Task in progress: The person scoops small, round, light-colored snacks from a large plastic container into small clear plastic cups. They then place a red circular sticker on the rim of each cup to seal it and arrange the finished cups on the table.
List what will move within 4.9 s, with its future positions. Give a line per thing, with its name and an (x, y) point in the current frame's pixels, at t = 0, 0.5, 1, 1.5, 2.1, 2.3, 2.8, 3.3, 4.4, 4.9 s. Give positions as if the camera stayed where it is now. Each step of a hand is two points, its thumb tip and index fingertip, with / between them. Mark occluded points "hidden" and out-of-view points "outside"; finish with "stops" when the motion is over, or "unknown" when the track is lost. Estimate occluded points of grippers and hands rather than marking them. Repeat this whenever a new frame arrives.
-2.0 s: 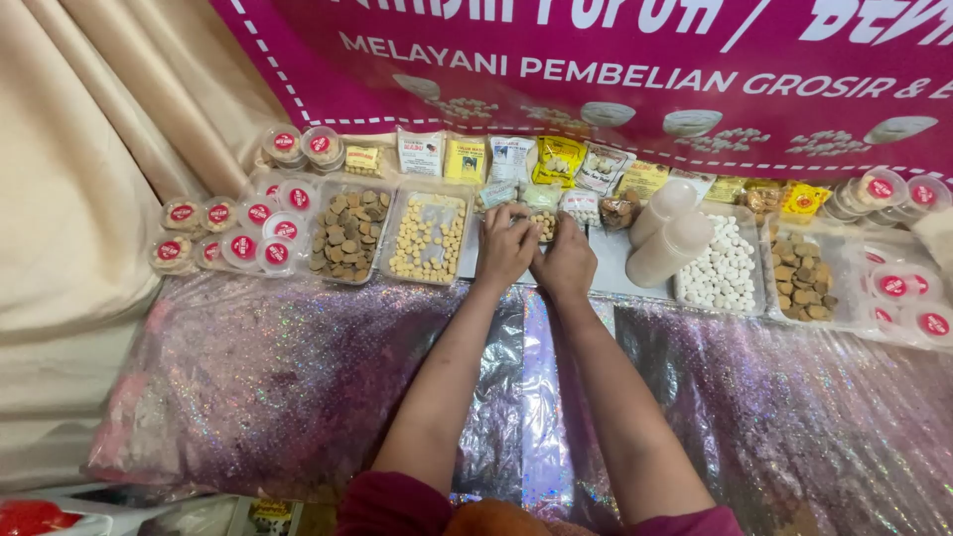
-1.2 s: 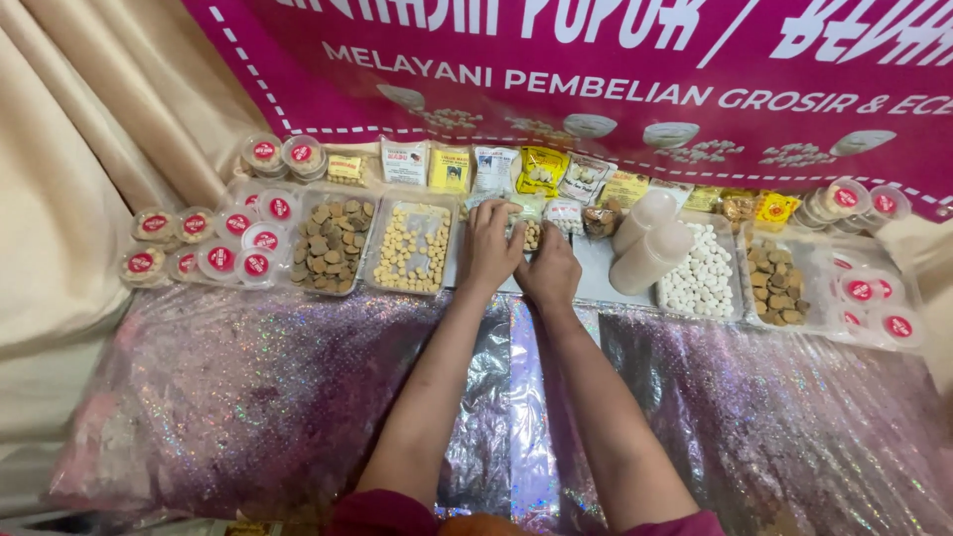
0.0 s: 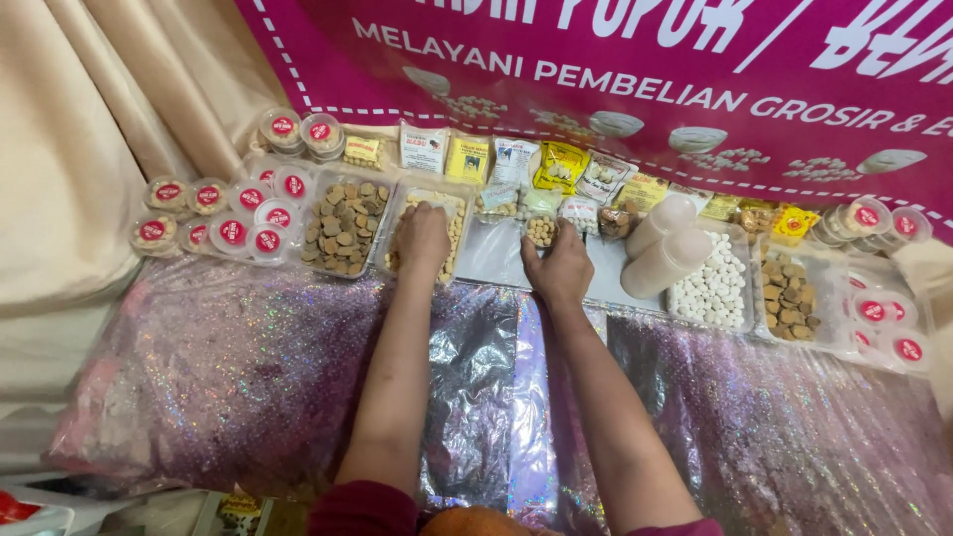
left hand: (438, 233)/(439, 228) (444, 230)/(436, 223) (535, 213)/(525, 217) (540, 230)/(530, 232) (543, 227)/(527, 233) (534, 221)/(526, 227) stops

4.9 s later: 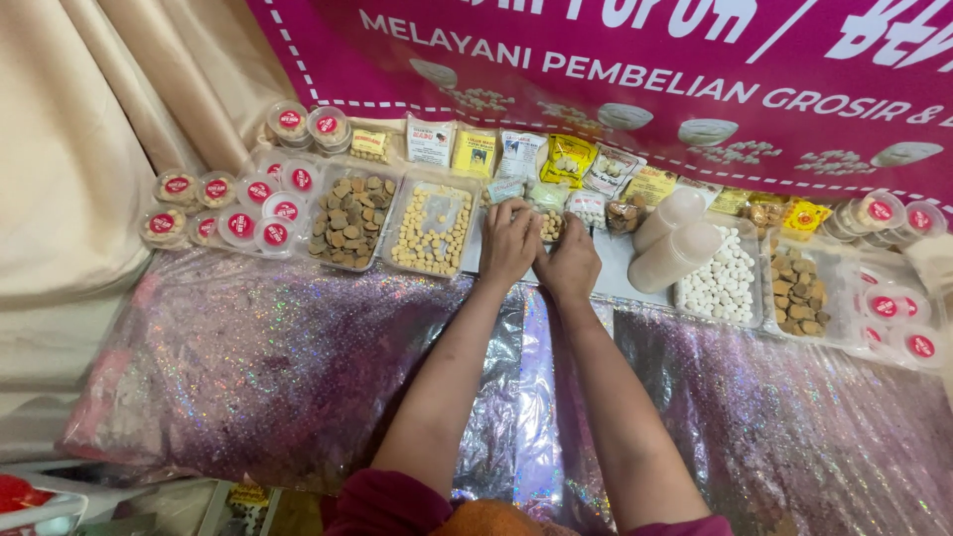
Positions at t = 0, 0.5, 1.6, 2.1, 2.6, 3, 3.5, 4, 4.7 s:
left hand: (541, 216)/(532, 224) (542, 217)/(534, 221) (448, 204)/(446, 206) (443, 203)/(445, 214) (502, 191)/(507, 179) (529, 229)/(533, 222) (528, 219)/(533, 214) (544, 220)/(544, 220) (537, 218)/(532, 220)

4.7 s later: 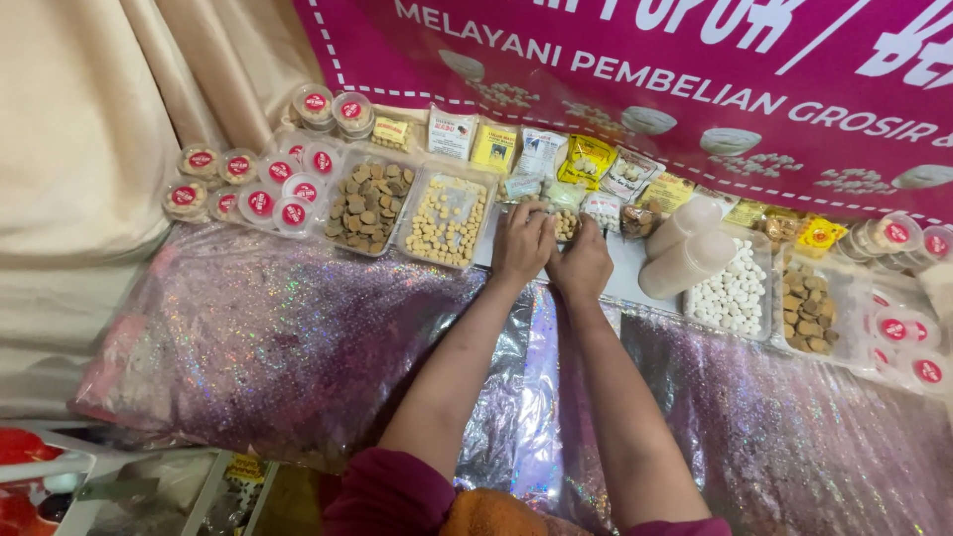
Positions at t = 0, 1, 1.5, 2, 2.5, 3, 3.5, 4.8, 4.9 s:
left hand: (554, 214)/(548, 217) (561, 215)/(553, 220) (564, 212)/(562, 200) (460, 263)/(458, 225) (466, 195)/(458, 185) (496, 231)/(487, 215) (494, 231)/(481, 221) (458, 204)/(455, 199) (474, 196)/(469, 192)

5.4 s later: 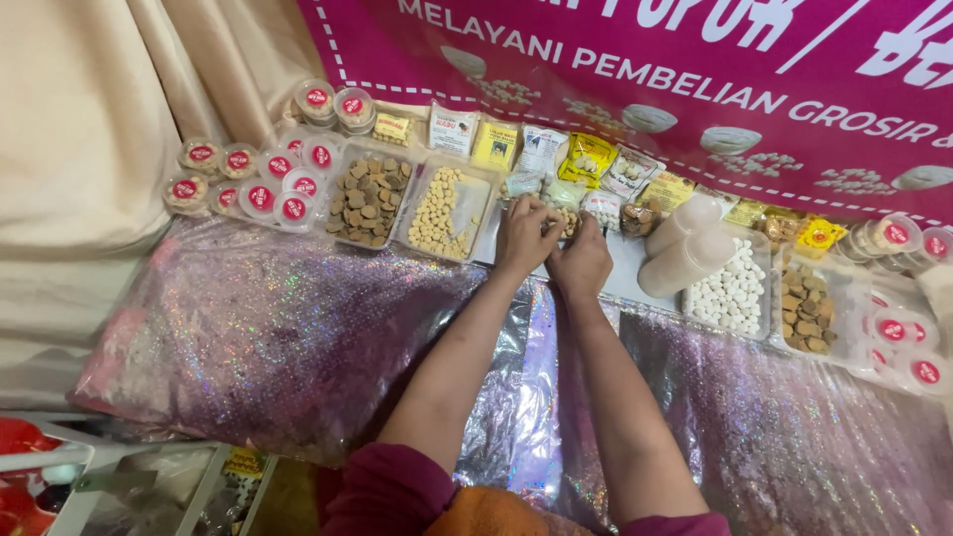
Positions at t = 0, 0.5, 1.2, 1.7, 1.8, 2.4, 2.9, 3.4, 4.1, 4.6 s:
left hand: (561, 222)/(556, 221) (560, 215)/(550, 219) (552, 211)/(549, 212) (557, 212)/(550, 213) (559, 213)/(551, 214) (543, 179)/(544, 177) (458, 177)/(458, 178) (453, 179)/(453, 178) (463, 192)/(463, 183) (569, 194)/(560, 193)

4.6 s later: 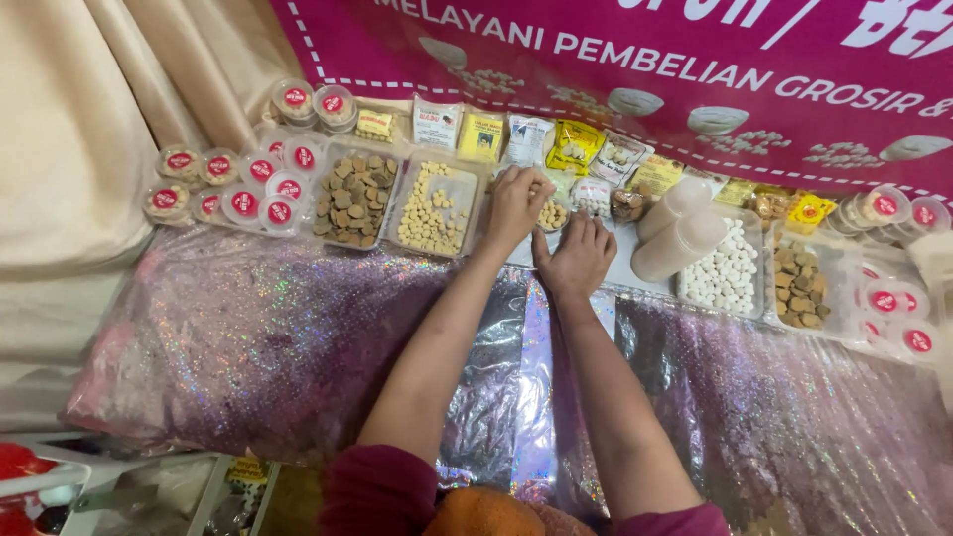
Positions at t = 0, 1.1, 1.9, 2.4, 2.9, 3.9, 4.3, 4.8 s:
left hand: (555, 187)/(546, 186) (550, 200)/(542, 207) (554, 201)/(545, 209) (554, 202)/(546, 206) (558, 206)/(553, 216) (472, 186)/(472, 175) (439, 204)/(440, 193) (487, 184)/(483, 179)

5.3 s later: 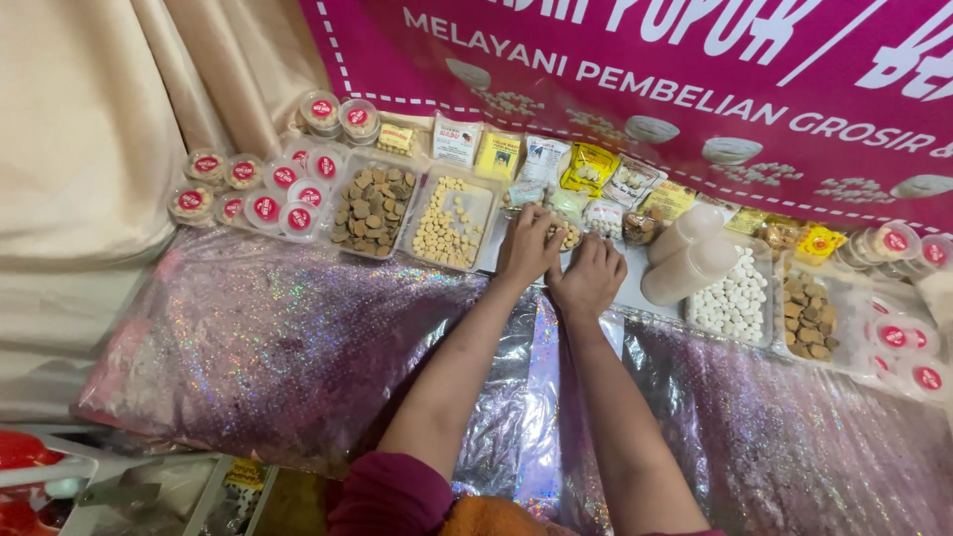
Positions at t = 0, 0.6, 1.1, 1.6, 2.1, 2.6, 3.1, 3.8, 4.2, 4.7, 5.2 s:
left hand: (566, 232)/(559, 226) (562, 219)/(558, 221) (576, 235)/(562, 217) (568, 252)/(566, 212) (559, 219)/(557, 192) (448, 213)/(448, 214) (450, 210)/(452, 215) (509, 200)/(501, 184) (571, 223)/(563, 221) (568, 215)/(559, 219) (571, 222)/(563, 220)

